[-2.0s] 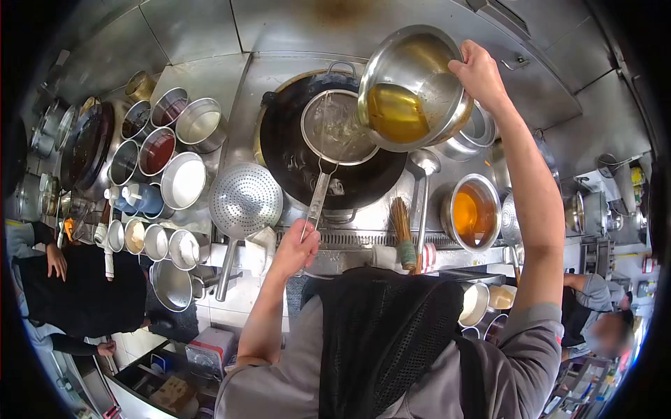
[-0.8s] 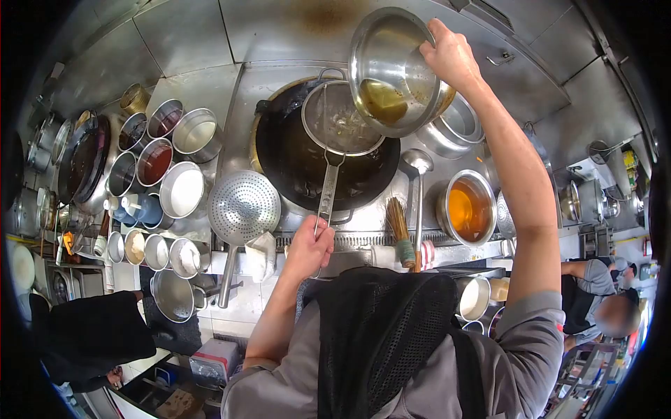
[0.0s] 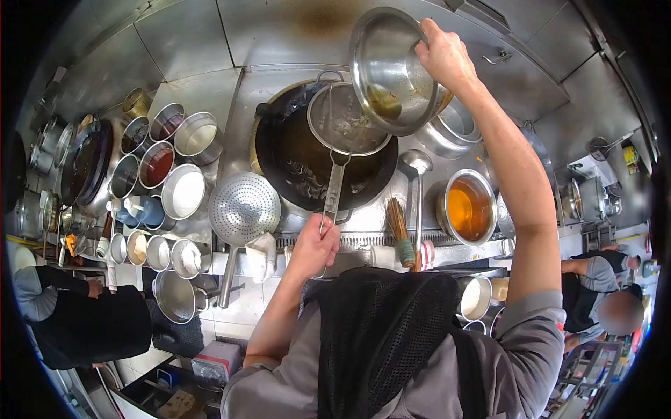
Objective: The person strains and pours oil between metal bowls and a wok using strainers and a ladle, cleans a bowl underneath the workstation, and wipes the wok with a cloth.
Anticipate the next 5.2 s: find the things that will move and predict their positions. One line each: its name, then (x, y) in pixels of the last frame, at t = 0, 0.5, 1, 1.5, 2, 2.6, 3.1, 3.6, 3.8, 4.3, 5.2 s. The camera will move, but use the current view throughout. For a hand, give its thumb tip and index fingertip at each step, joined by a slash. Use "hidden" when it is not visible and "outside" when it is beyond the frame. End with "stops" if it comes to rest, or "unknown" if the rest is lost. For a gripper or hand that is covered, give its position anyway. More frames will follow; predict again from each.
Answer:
large steel mixing bowl: (399, 71) (414, 83) (443, 126) (457, 147) (475, 154) (506, 162) (498, 160) (516, 173) (524, 181) (501, 203) (375, 257)
wire mesh strainer: (348, 119) (359, 123) (439, 132) (454, 135) (496, 144) (514, 90) (542, 108) (522, 176) (518, 216) (536, 312) (536, 312)
left hand: (338, 229)/(333, 228) (337, 231)/(332, 231) (346, 229)/(339, 227) (366, 231)/(361, 230) (396, 219)/(391, 218) (421, 126)/(417, 119) (438, 147)/(434, 148) (434, 232)/(430, 234) (447, 258)/(443, 258) (455, 237)/(451, 233) (370, 325)/(365, 324)
right hand: (424, 45)/(424, 29) (459, 70)/(469, 69) (473, 156)/(482, 161) (484, 177)/(494, 182) (499, 182)/(507, 187) (523, 191)/(529, 193) (520, 189)/(527, 193) (538, 206)/(544, 211) (544, 216)/(549, 221) (530, 234)/(536, 239) (420, 232)/(423, 226)

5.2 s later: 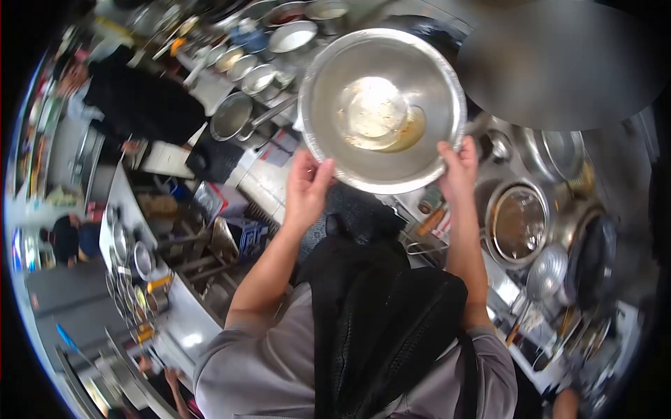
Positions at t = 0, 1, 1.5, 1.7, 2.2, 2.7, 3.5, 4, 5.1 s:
large steel mixing bowl: (382, 111) (222, 239) (212, 234) (208, 236) (207, 234) (216, 233) (215, 243) (210, 245) (218, 243)
left hand: (329, 162)/(327, 160) (227, 267)/(230, 270) (232, 256)/(232, 257) (225, 256)/(227, 258) (216, 258)/(218, 260) (233, 254)/(232, 254) (231, 272)/(231, 271) (242, 276)/(242, 275) (245, 279)/(245, 279)
right hand: (444, 144)/(451, 141) (230, 226)/(235, 222) (200, 228)/(200, 224) (199, 226)/(201, 223) (216, 215)/(218, 212) (200, 228)/(202, 226) (194, 240)/(196, 240) (195, 240)/(196, 240) (201, 237)/(203, 236)

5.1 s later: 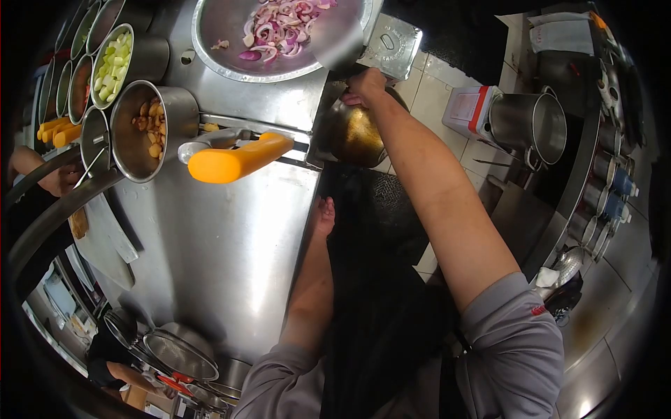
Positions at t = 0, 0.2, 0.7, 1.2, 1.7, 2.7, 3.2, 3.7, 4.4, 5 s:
large steel mixing bowl: (360, 129) (360, 129) (391, 146) (485, 242) (593, 305) (621, 272) (635, 246) (635, 221) (629, 208) (629, 208)
left hand: (317, 196)/(321, 201) (317, 197)/(321, 202) (349, 176)/(352, 182) (423, 253)/(421, 244) (565, 314)/(568, 308) (615, 271)/(618, 265) (631, 245)/(632, 238) (634, 222)/(635, 212) (641, 210)/(643, 205) (508, 391)/(508, 391)
right hand: (350, 82)/(352, 84) (351, 81)/(353, 83) (421, 149)/(420, 147) (500, 276)/(503, 275) (533, 383)/(535, 374) (478, 390)/(478, 391) (465, 390)/(464, 390) (457, 384)/(449, 387) (463, 390)/(461, 391) (461, 383)/(460, 379)

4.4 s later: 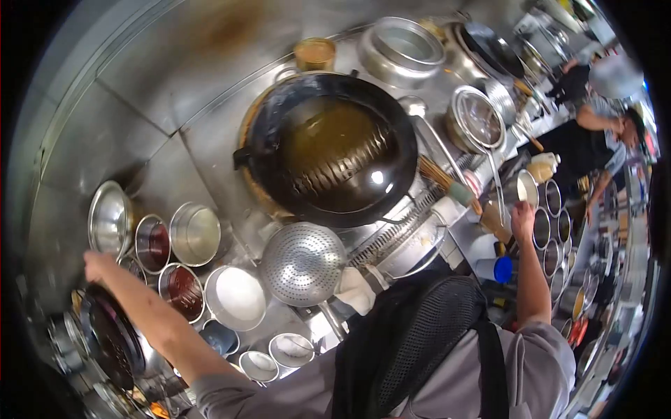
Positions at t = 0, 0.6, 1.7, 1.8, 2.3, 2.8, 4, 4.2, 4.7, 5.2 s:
wire mesh strainer: (479, 118) (484, 120) (443, 130) (387, 183) (288, 279) (302, 272) stops
white cloth: (355, 290) (355, 290) (355, 290) (355, 290) (355, 290) (355, 290) (367, 277) stops
left hand: (96, 255)/(91, 261) (508, 191)/(508, 187) (482, 292)/(476, 294) (453, 329)/(446, 332) (380, 370)/(377, 376) (369, 368)/(358, 369) (391, 282)/(381, 281) (388, 288)/(375, 285) (381, 283)/(361, 283) (468, 185)/(462, 178)
right hand: (517, 209)/(518, 205) (503, 184)/(499, 186) (488, 228)/(477, 232) (479, 239)/(470, 240) (476, 237)/(469, 235) (487, 221)/(481, 221) (498, 143)/(501, 138) stops

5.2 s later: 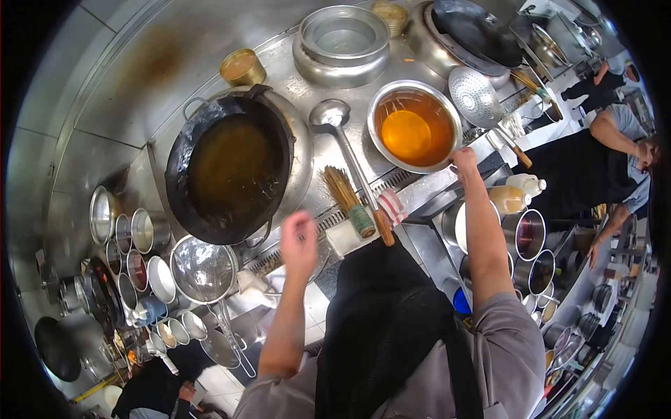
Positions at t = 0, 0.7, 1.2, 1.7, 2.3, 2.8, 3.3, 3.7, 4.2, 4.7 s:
steel bowl of amber oil: (414, 127) (413, 124) (346, 86) (140, 142) (124, 177) stops
left hand: (312, 224)/(306, 216) (380, 140)/(371, 130) (295, 113)/(288, 107) (109, 187)/(109, 183) (112, 211)/(111, 211) (117, 209)/(115, 210) (110, 210)/(107, 213) (84, 206)/(79, 205) (136, 318)/(134, 306) (246, 286)/(234, 288)
right hand: (448, 154)/(455, 150) (457, 134)/(461, 130) (427, 76)/(421, 69) (175, 98)/(172, 95) (136, 150)/(137, 144) (136, 157)/(135, 154) (126, 147)/(128, 133) (121, 79)/(132, 57) (377, 126)/(382, 114) (344, 170)/(348, 152)

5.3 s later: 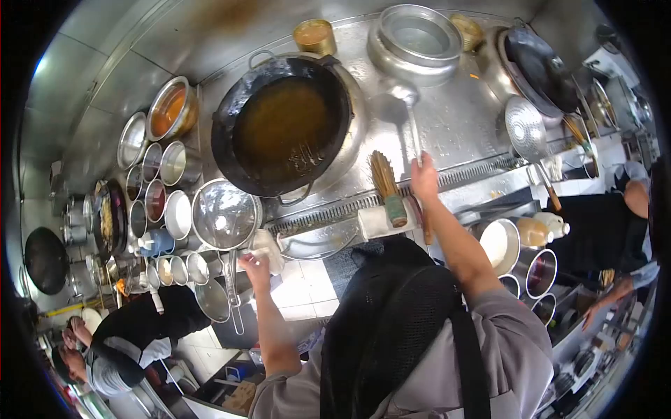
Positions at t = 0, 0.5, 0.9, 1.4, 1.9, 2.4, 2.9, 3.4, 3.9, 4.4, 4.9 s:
steel ladle with wooden handle: (415, 147) (453, 64) (456, 73) (456, 71) (455, 62) (457, 75) (461, 88) (411, 148) (404, 189) (397, 202) (397, 202)
left hand: (265, 256)/(249, 253) (380, 155)/(378, 142) (429, 46)/(428, 54) (461, 39)/(455, 45) (437, 64)/(427, 61) (461, 56)/(452, 56) (445, 106)/(438, 110) (333, 246)/(331, 238) (305, 366)/(303, 365) (292, 352)/(290, 346) (236, 362)/(231, 351)
right hand: (414, 162)/(424, 153) (444, 58)/(447, 68) (448, 78)/(451, 86) (450, 85)/(453, 83) (449, 61)/(449, 67) (447, 95)/(446, 91) (455, 95)/(462, 87) (414, 153)/(417, 139) (402, 189)/(394, 179) (363, 290)/(370, 285) (283, 374)/(270, 361)

